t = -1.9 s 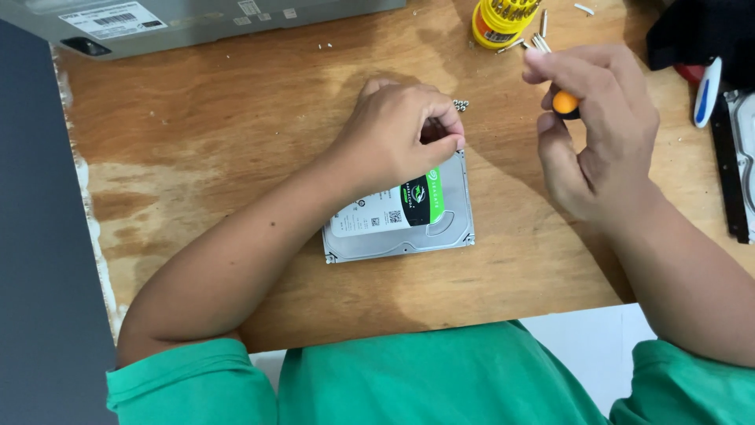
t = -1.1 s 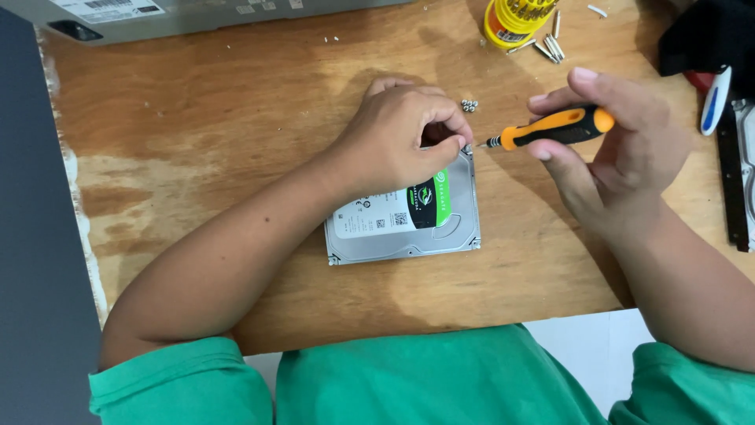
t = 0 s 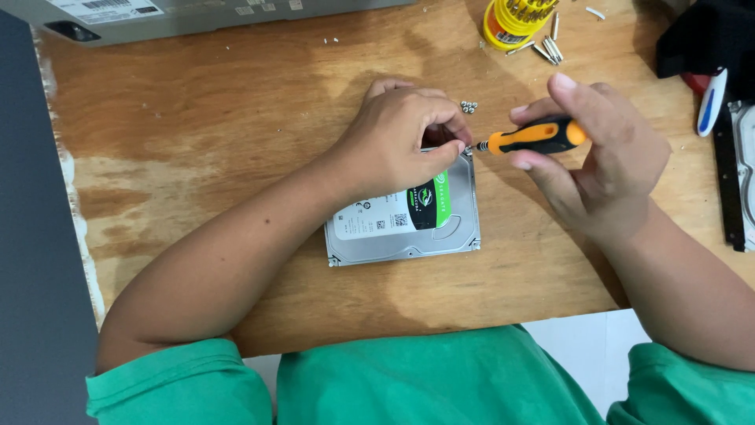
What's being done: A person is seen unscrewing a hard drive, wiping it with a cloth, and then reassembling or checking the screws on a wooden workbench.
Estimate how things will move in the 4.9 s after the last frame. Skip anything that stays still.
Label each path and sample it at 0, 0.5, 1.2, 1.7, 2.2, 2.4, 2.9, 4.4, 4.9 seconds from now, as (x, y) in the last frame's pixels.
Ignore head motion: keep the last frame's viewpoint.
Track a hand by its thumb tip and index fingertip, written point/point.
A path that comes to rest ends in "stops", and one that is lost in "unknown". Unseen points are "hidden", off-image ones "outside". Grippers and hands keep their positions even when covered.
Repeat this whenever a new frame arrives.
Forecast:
orange and black screwdriver: (531, 137) (521, 145) (517, 134) (524, 134) (518, 130) (519, 141) (521, 138) (519, 135) (518, 146)
left hand: (459, 148)/(460, 147) (497, 177)/(490, 140) (498, 155)/(497, 136) (498, 155)/(505, 129) (497, 149)/(496, 134) (501, 160)/(500, 134) (498, 154)/(497, 136) (501, 162)/(497, 134) (498, 166)/(497, 139)
right hand: (509, 153)/(560, 86) (498, 164)/(537, 100) (545, 154)/(547, 108) (532, 151)/(559, 103) (552, 141)/(556, 112) (519, 155)/(564, 120) (547, 155)/(554, 121) (531, 147)/(565, 119) (518, 164)/(568, 129)

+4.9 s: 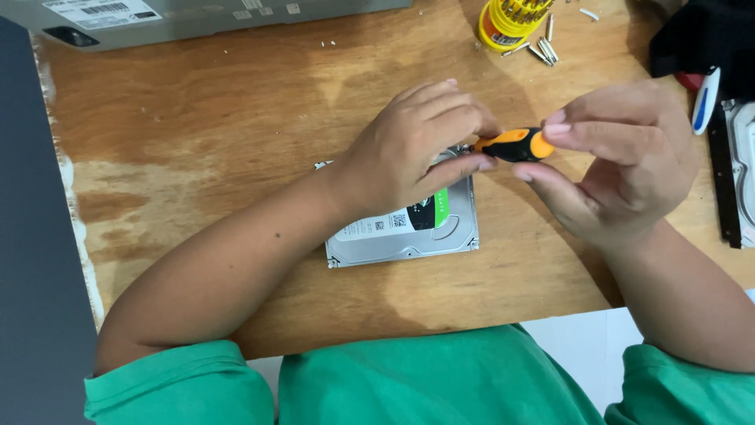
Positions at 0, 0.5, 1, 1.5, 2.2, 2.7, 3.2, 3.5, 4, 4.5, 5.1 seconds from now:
orange and black screwdriver: (513, 145) (517, 147) (515, 150) (513, 132) (518, 143) (523, 143) (512, 144) (515, 146) (529, 138) (523, 127) (509, 110)
left hand: (494, 165)/(492, 139) (495, 160)/(499, 137) (494, 164)/(498, 142) (491, 152)/(497, 133) (487, 152)/(511, 140) (489, 158)/(514, 135) (488, 159)/(512, 131) (485, 159)/(506, 137) (482, 151)/(514, 135) (483, 147)/(484, 148) (422, 257)/(436, 139)
right hand: (514, 163)/(562, 128) (517, 164)/(556, 128) (515, 166)/(548, 132) (545, 141)/(548, 117) (515, 149)/(559, 127) (501, 141)/(569, 132) (526, 157)/(520, 124) (496, 162)/(528, 127) (498, 120)/(556, 116) (482, 135)/(526, 113) (481, 109)/(477, 97)

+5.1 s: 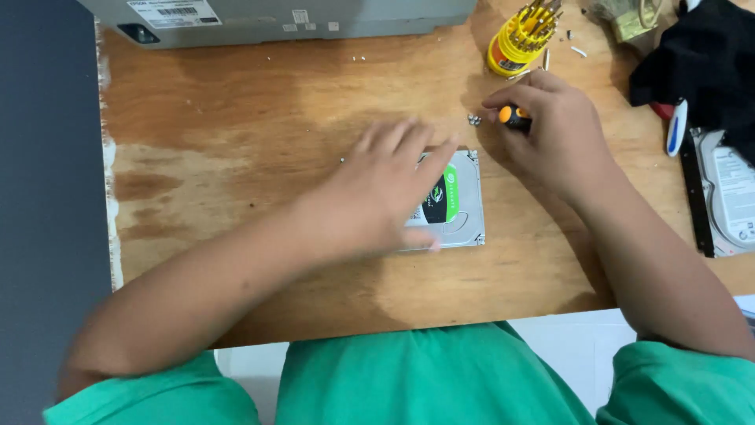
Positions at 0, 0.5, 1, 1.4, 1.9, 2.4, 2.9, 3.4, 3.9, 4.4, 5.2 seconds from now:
orange and black screwdriver: (514, 118) (507, 122) (483, 146) (522, 160) (529, 226) (522, 224) (522, 220) (518, 237) (530, 245) (587, 209) (559, 222)
small silver screw: hidden (475, 118) (473, 141) (470, 163) (480, 226) (477, 228) (478, 228) (479, 228) (481, 227) stops
left hand: (434, 245)/(453, 137) (411, 268)/(417, 143) (400, 270)/(415, 152) (392, 258)/(416, 154) (398, 252)/(411, 150) (397, 252)/(410, 152) (398, 252)/(411, 153) (399, 252)/(413, 154) (400, 251)/(414, 155) (418, 269)/(431, 157) (480, 232)/(479, 217)
right hand: (491, 116)/(487, 106) (485, 119)/(486, 110) (457, 142)/(456, 138) (474, 169)/(478, 161) (491, 233)/(487, 226) (484, 235)/(481, 229) (486, 231)/(482, 224) (483, 237)/(484, 226) (493, 246)/(491, 217) (587, 225)/(567, 187) (564, 233)/(542, 206)

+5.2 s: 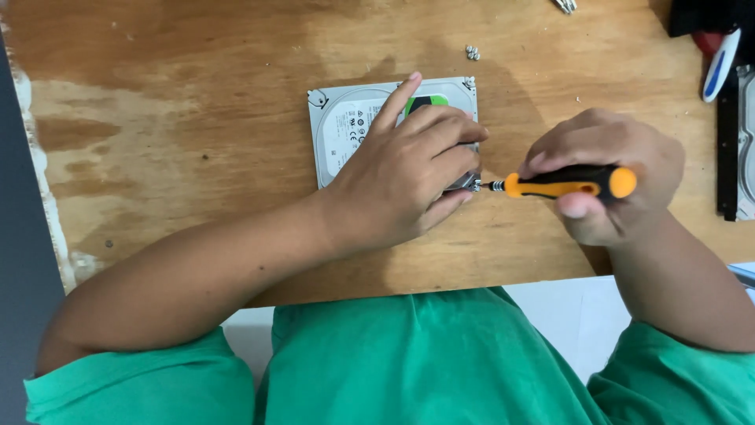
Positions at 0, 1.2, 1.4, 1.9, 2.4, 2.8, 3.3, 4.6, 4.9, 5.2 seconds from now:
orange and black screwdriver: (564, 183) (543, 182) (542, 182) (541, 186) (532, 202) (530, 198) (563, 193) hidden (514, 205) (571, 156)
left hand: (469, 192)/(468, 175) (472, 195)/(471, 177) (473, 195)/(473, 179) (474, 197)/(475, 180) (476, 194)/(471, 179) (478, 198)/(505, 163) (470, 197)/(476, 178) (460, 169)/(484, 132) stops
right hand: (569, 196)/(545, 163) (535, 196)/(519, 165) (536, 196)/(520, 165) (531, 202)/(519, 168) (498, 232)/(524, 177) (497, 232)/(522, 175) (545, 219)/(555, 160) (483, 188)/(494, 197) (483, 193)/(494, 194) (540, 170)/(520, 145)

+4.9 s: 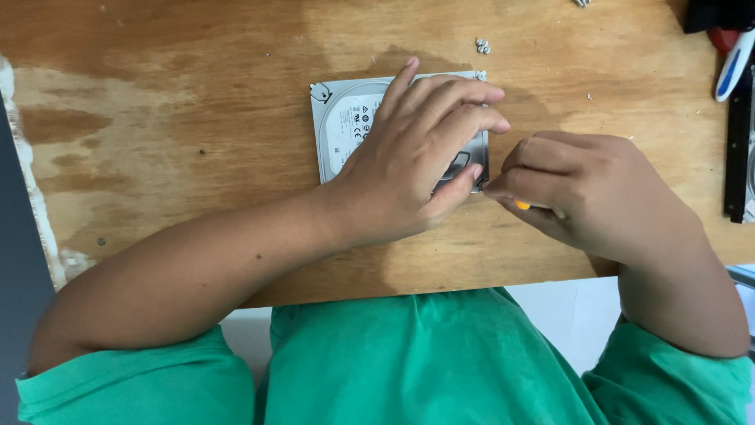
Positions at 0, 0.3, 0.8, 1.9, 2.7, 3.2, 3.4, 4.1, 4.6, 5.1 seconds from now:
orange and black screwdriver: (525, 205) (589, 157) (623, 141) (622, 175) (631, 174) (602, 177) (587, 184) (555, 188) stops
left hand: (471, 169)/(498, 133) (471, 172)/(499, 135) (497, 176)/(480, 186) (488, 155)/(479, 168) (499, 159)/(472, 187) (485, 182)/(483, 185) (484, 185)/(483, 185) (482, 190)/(485, 185) stops
right hand: (493, 192)/(504, 193) (555, 170)/(535, 144) (605, 155)/(689, 50) (622, 188)/(683, 97) (630, 189)/(694, 97) (596, 186)/(638, 104) (576, 193)/(599, 116) (542, 195)/(547, 142) (541, 192)/(545, 140) (548, 193)/(552, 140)

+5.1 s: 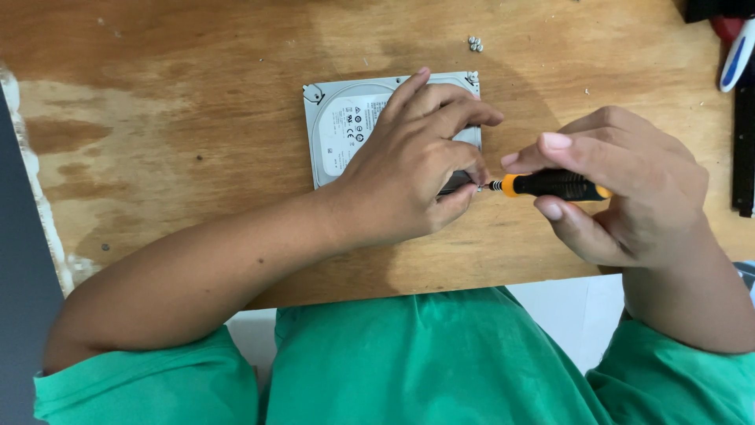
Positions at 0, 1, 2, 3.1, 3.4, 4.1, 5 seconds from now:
orange and black screwdriver: (549, 185) (537, 190) (533, 189) (527, 176) (532, 196) (536, 192) (536, 181)
left hand: (475, 189)/(480, 185) (483, 201)/(490, 177) (514, 197)/(517, 172) (508, 191)/(512, 168) (508, 207)/(525, 179) (508, 201)/(525, 173) (506, 190)/(523, 168)
right hand: (542, 191)/(544, 137) (550, 208)/(529, 142) (580, 219)/(553, 173) (580, 203)/(569, 175) (522, 220)/(573, 190) (541, 227)/(584, 172) (597, 216)/(574, 183)

